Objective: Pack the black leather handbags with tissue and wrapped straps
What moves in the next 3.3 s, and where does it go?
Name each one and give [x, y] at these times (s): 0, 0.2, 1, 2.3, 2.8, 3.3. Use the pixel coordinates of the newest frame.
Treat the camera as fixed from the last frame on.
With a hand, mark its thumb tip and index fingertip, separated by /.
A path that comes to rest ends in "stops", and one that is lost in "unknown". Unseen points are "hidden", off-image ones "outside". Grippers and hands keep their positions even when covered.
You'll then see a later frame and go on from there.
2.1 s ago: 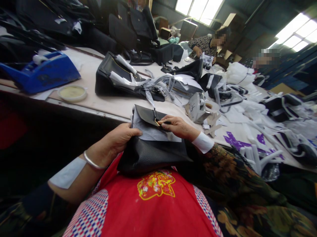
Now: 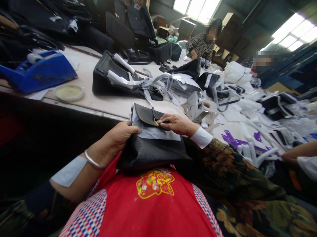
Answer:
black leather handbag with gold clasp and tissue under the flap: [153, 140] [153, 140] [152, 141] [152, 142] [149, 141] [150, 129]
right hand: [159, 125]/[155, 125] [158, 124]/[155, 125] [156, 128]/[155, 130] [159, 123]/[155, 125] [147, 145]/[150, 129] [188, 117]/[183, 113]

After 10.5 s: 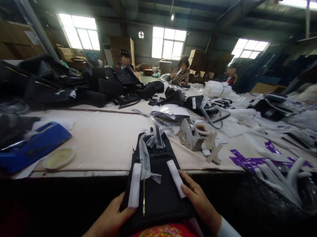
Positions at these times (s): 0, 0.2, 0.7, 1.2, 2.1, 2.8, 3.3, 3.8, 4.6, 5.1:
black leather handbag with gold zipper and wrapped straps: [156, 184] [154, 185] [157, 179] [154, 174] [153, 168] [155, 174] [153, 175] [151, 178] [153, 181] [153, 181]
left hand: [138, 204]/[141, 194] [129, 213]/[133, 196] [148, 160]/[144, 156] [150, 126]/[148, 124] [163, 184]/[174, 183] [152, 129]/[152, 129] [157, 158]/[161, 159] [152, 141]/[150, 147] [149, 149]/[149, 147] [149, 147]/[150, 150]
right hand: [182, 184]/[178, 172] [181, 192]/[178, 178] [184, 192]/[181, 181] [184, 189]/[181, 184] [181, 150]/[181, 138] [191, 162]/[189, 156] [153, 149]/[149, 149] [209, 60]/[204, 65] [273, 56]/[252, 56] [259, 40]/[243, 45]

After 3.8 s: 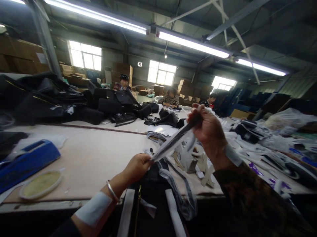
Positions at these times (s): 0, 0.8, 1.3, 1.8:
black leather handbag with gold zipper and wrapped straps: [151, 204] [152, 210] [152, 210] [152, 206]
left hand: [152, 162]/[150, 168] [147, 171]/[147, 169] [148, 169]/[148, 172] [148, 174]/[147, 177]
right hand: [198, 104]/[196, 106] [234, 111]/[223, 110] [226, 97]/[218, 100] [221, 90]/[212, 94]

